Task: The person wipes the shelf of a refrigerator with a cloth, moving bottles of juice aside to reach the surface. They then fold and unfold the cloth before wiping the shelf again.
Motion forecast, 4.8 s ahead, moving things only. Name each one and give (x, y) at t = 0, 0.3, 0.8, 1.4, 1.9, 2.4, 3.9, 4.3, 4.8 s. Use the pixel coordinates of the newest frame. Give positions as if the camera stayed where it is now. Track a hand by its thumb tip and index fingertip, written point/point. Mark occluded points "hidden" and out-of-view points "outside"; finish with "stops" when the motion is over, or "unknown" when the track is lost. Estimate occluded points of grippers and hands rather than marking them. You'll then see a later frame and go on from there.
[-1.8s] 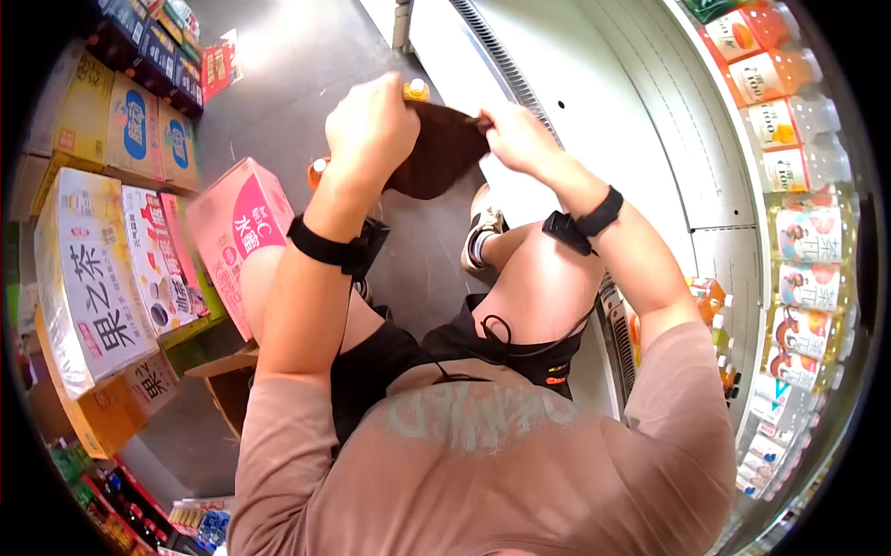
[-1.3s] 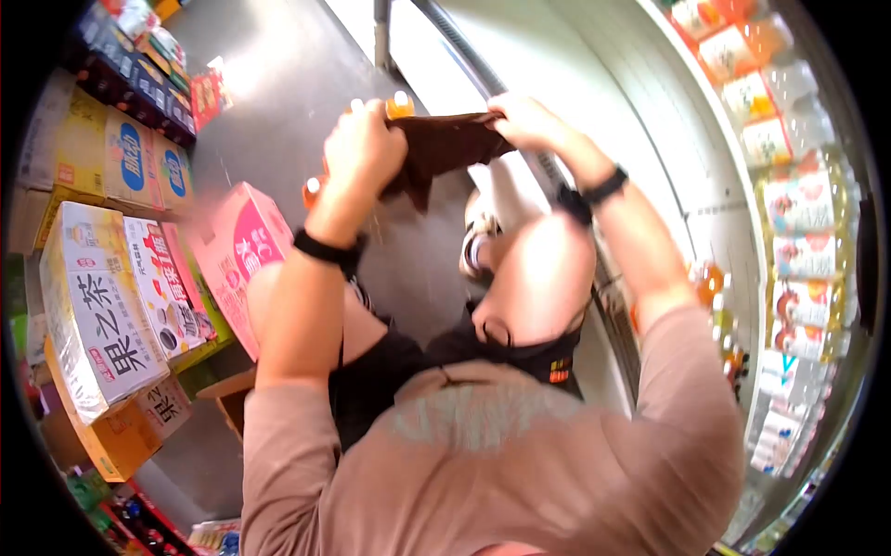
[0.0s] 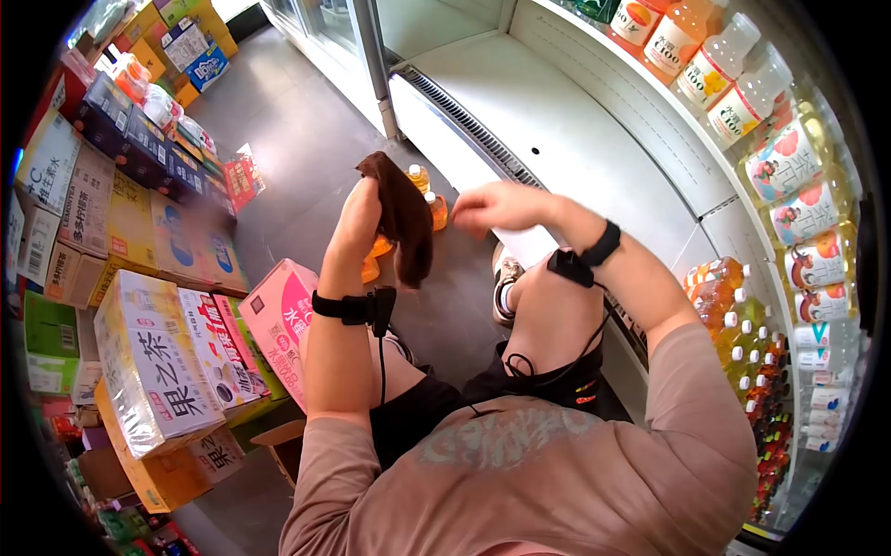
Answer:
dark brown cloth: (404, 215) (386, 225) (399, 207) (497, 180) (629, 182) (621, 193) (611, 149) (647, 213) (635, 249)
left hand: (379, 171)/(406, 177) (357, 174)/(386, 179) (311, 156)/(340, 156) (410, 157)/(434, 175) (444, 186)/(428, 194) (424, 199)/(406, 205) (423, 193)/(402, 191) (439, 198)/(417, 198) (457, 201)/(434, 200)
right hand: (460, 234)/(452, 224) (441, 238)/(417, 203) (452, 192)/(439, 194) (549, 159)/(527, 145) (618, 172)/(620, 164) (611, 186)/(624, 177) (613, 137)/(624, 133) (651, 205)/(666, 206) (625, 246)/(651, 239)

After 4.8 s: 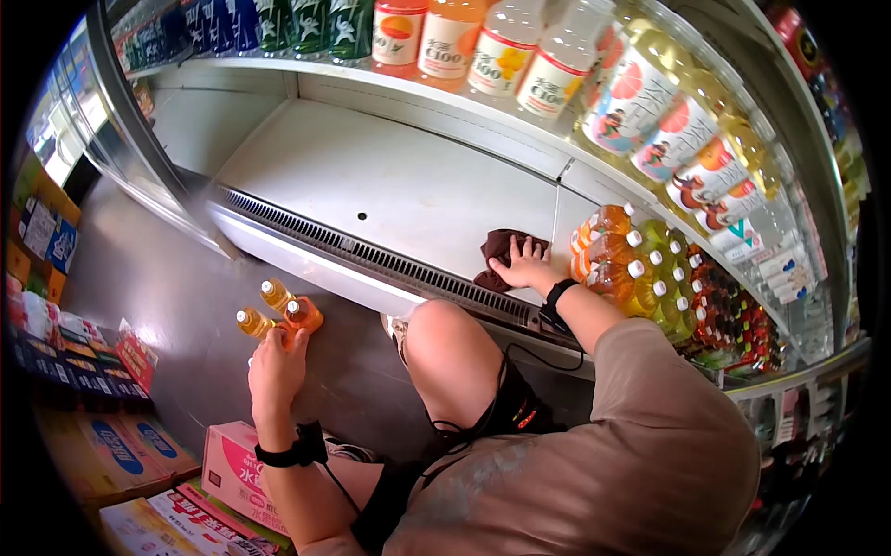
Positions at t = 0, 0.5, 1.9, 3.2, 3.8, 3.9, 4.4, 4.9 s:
dark brown cloth: (504, 256) (506, 264) (507, 191) (523, 195) (442, 154) (432, 154) (469, 168) (524, 183)
left hand: (301, 333)/(284, 339) (316, 332)/(298, 340) (283, 349)/(271, 356) (281, 336)/(269, 341) (273, 349)/(264, 352) (272, 349)/(264, 353) (262, 354)/(254, 359) (272, 346)/(261, 350)
right hand: (492, 260)/(516, 236) (497, 278)/(517, 251) (511, 166)/(521, 158) (541, 170)/(548, 167) (442, 133)/(447, 129) (431, 132)/(436, 128) (493, 152)/(497, 149) (540, 171)/(543, 171)

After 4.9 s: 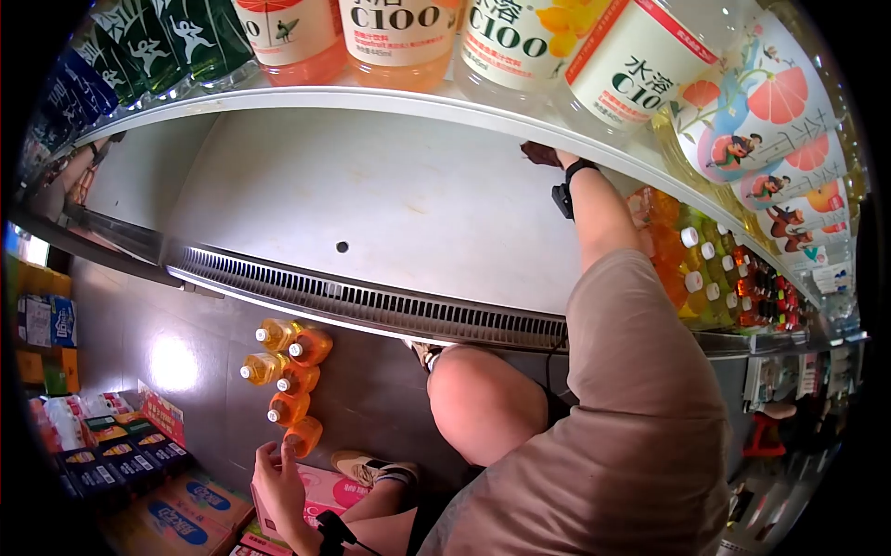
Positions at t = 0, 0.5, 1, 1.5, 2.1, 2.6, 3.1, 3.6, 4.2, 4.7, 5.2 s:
dark brown cloth: (539, 153) (437, 129) (392, 124) (442, 132) (342, 115) (285, 113) (248, 119) (250, 121) (274, 115) (241, 118) (281, 118)
left hand: (284, 446)/(275, 448) (285, 448)/(275, 450) (281, 461)/(269, 460) (313, 476)/(296, 473) (266, 454)/(262, 455) (237, 445)/(238, 449) (242, 450)/(245, 454) (227, 438)/(231, 441) (230, 442)/(233, 443) (235, 451)/(239, 452) (224, 451)/(223, 449)
right hand: (558, 138)/(560, 135) (437, 104)/(439, 101) (389, 110)/(396, 106) (445, 122)/(448, 113) (339, 101)/(348, 103) (280, 101)/(288, 100) (237, 96)/(243, 95) (248, 104)/(254, 104) (263, 98)/(270, 99) (226, 106)/(233, 105) (270, 104)/(278, 102)

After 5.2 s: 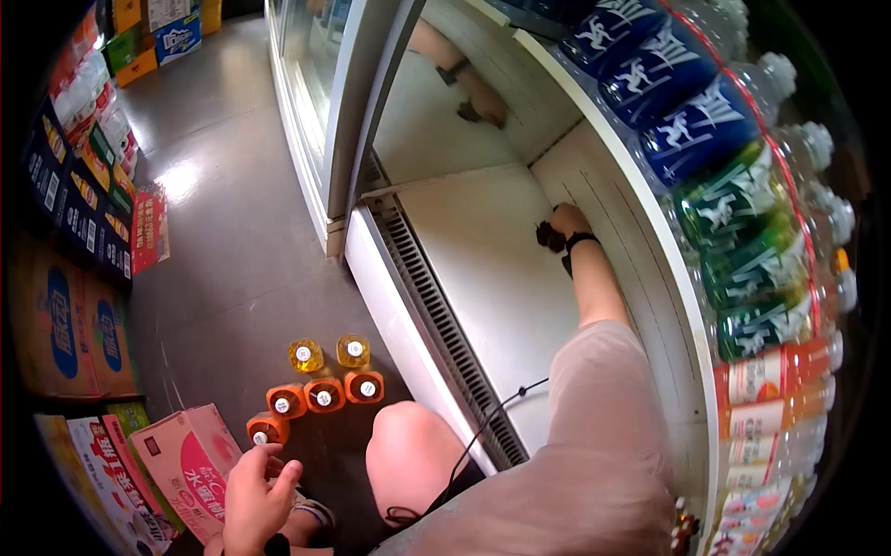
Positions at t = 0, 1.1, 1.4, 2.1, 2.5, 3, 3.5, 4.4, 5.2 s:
dark brown cloth: (550, 235) outside outside (398, 515) (397, 526) (389, 523) (390, 529) (391, 520) (374, 540)
left hand: (293, 466)/(280, 452) outside outside/(379, 554) (370, 520)/(389, 512) (308, 484)/(321, 465) (344, 497)/(379, 486) (343, 509)/(390, 503) (339, 493)/(361, 494) (340, 511)/(368, 506)
right hand: (559, 218)/(560, 222) (548, 542)/(547, 523) outside (393, 518)/(404, 494) (387, 536)/(411, 506) (388, 550)/(413, 520) (384, 551)/(406, 522) (394, 546)/(409, 513) outside/(395, 548)

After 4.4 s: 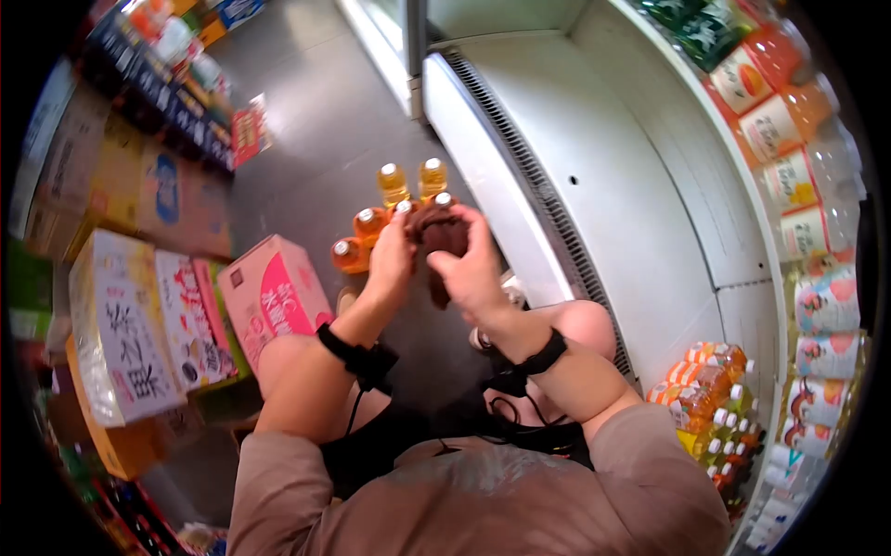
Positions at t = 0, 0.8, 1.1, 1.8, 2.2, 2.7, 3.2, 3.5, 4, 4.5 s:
dark brown cloth: (439, 239) (418, 261) (410, 258) (416, 281) (428, 257) (416, 262) (424, 262) (436, 252) (444, 232) (418, 236)
left hand: (397, 212)/(417, 228) (395, 235)/(421, 234) (371, 227)/(397, 221) (394, 246)/(414, 244) (390, 241)/(400, 242) (372, 231)/(387, 235) (375, 232)/(366, 234) (412, 236)/(377, 227) (374, 249)/(364, 231) (378, 236)/(375, 223)
right hand: (434, 248)/(452, 212) (426, 281)/(434, 247) (426, 286)/(442, 262) (439, 244)/(439, 236) (462, 216)/(463, 211) (459, 222)/(458, 222) (459, 203)/(467, 204) (458, 212)/(467, 206) (489, 179)/(496, 180) (475, 196)/(478, 195)

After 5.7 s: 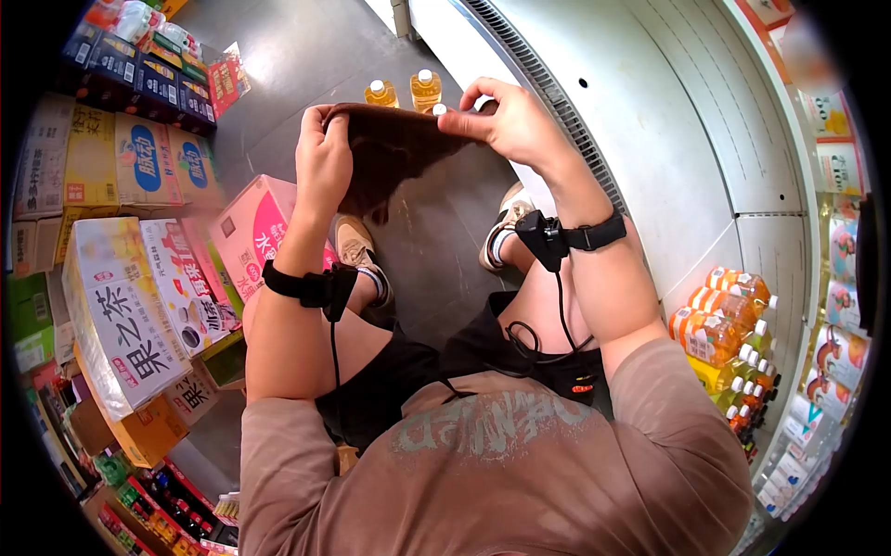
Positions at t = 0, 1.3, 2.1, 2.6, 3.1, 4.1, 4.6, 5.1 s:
dark brown cloth: (393, 150) (424, 124) (394, 140) (406, 142) (399, 123) (389, 133) (391, 145) (396, 144)
left hand: (342, 111)/(343, 108) (347, 138)/(338, 133) (316, 117)/(319, 117) (337, 130)/(340, 126) (320, 110)/(336, 118) (313, 109)/(333, 106) (317, 106)/(333, 109) (316, 109)/(332, 115)
right hand: (451, 122)/(469, 112) (485, 81)/(488, 85) (460, 137)/(448, 103) (471, 96)/(471, 92) (471, 92)/(476, 98) (461, 99)/(462, 96) (464, 95)/(466, 93) (477, 97)/(478, 91)

